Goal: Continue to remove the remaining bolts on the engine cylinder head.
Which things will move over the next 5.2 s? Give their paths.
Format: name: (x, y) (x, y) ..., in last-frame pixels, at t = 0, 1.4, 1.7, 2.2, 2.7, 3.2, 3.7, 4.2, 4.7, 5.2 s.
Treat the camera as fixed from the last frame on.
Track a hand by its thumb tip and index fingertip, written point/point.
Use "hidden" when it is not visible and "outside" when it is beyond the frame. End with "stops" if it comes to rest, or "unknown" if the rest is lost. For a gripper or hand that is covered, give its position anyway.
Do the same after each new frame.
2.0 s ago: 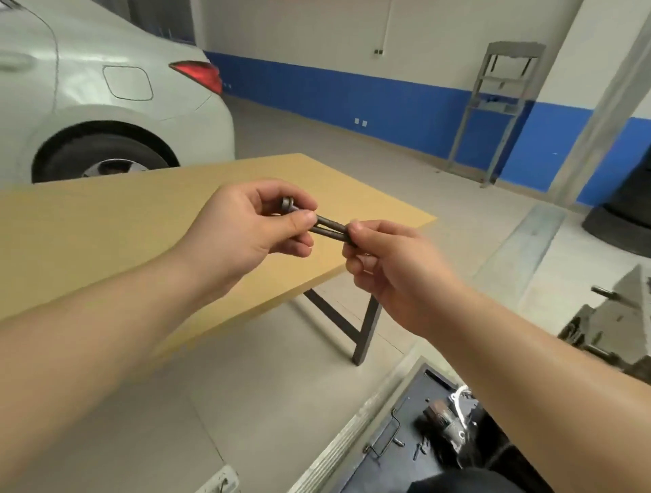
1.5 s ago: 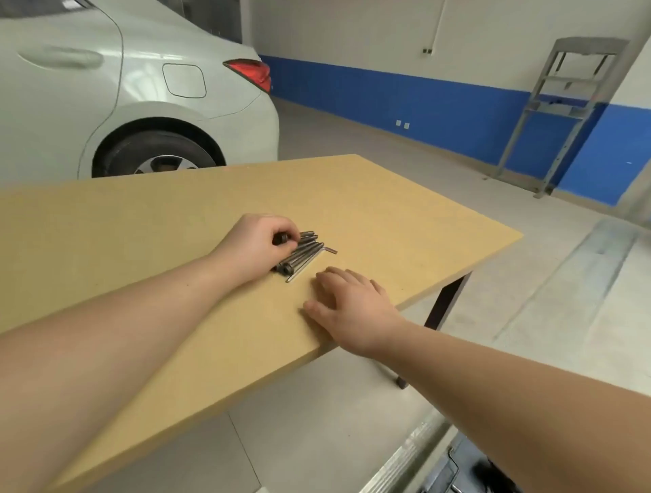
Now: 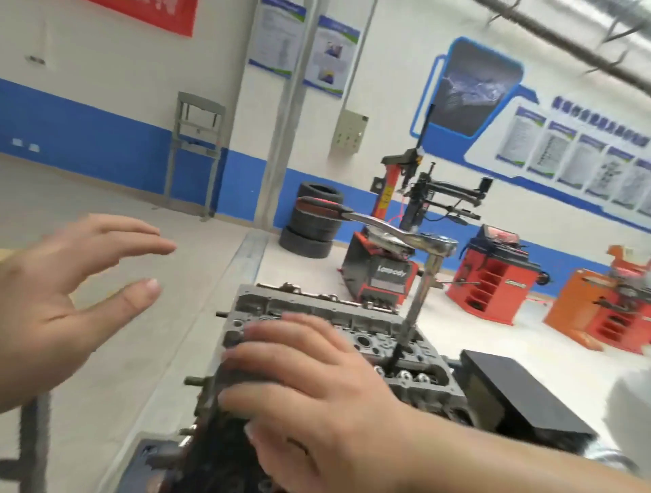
ratchet wrench with red-black handle and socket extension: (402, 236) (412, 232) (380, 231) stops
left hand: (148, 277)/(165, 245) (449, 291)/(439, 308) (449, 289)/(424, 311) (451, 296)/(428, 323) (451, 307)/(427, 328) (444, 314)/(430, 330) (448, 299)/(431, 330) (452, 315)/(426, 329) (455, 303)/(436, 331) (455, 304)/(443, 332)
right hand: (255, 396)/(233, 385) (415, 231)/(417, 238) (394, 227)/(410, 241) (398, 229)/(422, 249) (403, 235)/(429, 253) (404, 233)/(427, 257) (394, 229)/(425, 252) (399, 228)/(426, 249) (404, 232)/(434, 252) (406, 230)/(425, 250)

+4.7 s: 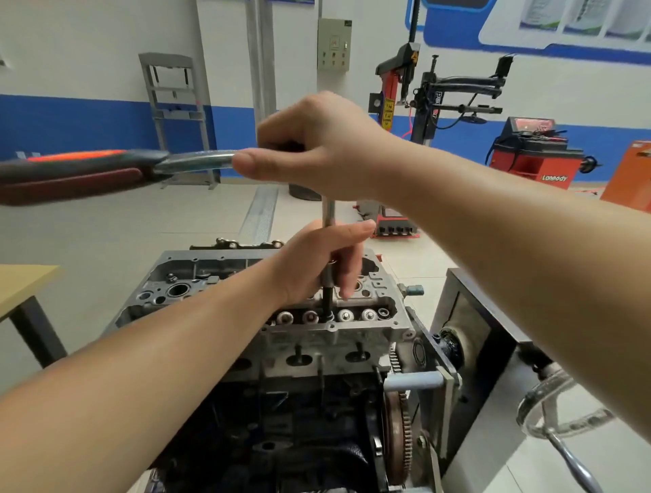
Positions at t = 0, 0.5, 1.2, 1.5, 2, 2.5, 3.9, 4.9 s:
ratchet wrench with red-black handle and socket extension: (257, 161) (258, 160) (296, 143) (258, 158) (256, 155) (265, 149) (314, 143) (291, 139)
left hand: (371, 227)/(347, 266) (372, 228)/(356, 265) (347, 242)/(339, 260) (372, 235)/(354, 271) (369, 233)/(357, 266) (369, 231)/(356, 261) (336, 245)/(340, 257) (349, 224)/(342, 257)
right hand: (227, 152)/(292, 169) (233, 147)/(286, 169) (287, 136)/(304, 146) (229, 155)/(283, 174) (234, 161)/(287, 175) (242, 151)/(294, 171) (308, 146)/(312, 148) (280, 141)/(312, 157)

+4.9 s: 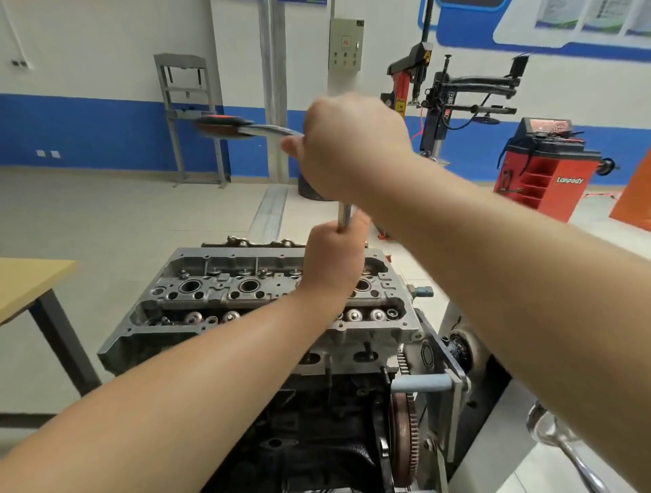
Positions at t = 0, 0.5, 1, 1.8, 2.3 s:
ratchet wrench with red-black handle and socket extension: (303, 138) (284, 146) (278, 148) (311, 137) (303, 142)
left hand: (359, 224)/(351, 256) (374, 214)/(351, 254) (381, 229)/(359, 262) (337, 253)/(351, 257) (344, 240)/(356, 258)
right hand: (292, 141)/(324, 157) (263, 155)/(302, 170) (257, 148)/(290, 168) (303, 133)/(311, 149) (294, 139)/(313, 154)

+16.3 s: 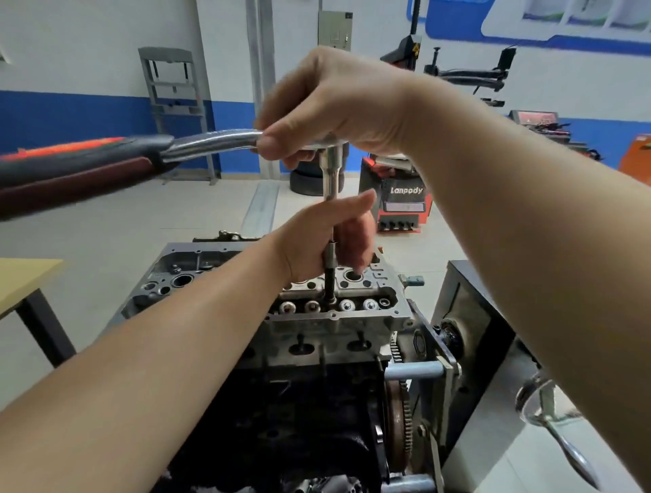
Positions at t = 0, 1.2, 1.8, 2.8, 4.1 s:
ratchet wrench with red-black handle and socket extension: (264, 138) (274, 124) (288, 118) (349, 92) (357, 130)
right hand: (264, 149)/(265, 150) (265, 124)/(275, 134) (277, 112)/(314, 122) (346, 88)/(367, 111) (354, 127)/(371, 141)

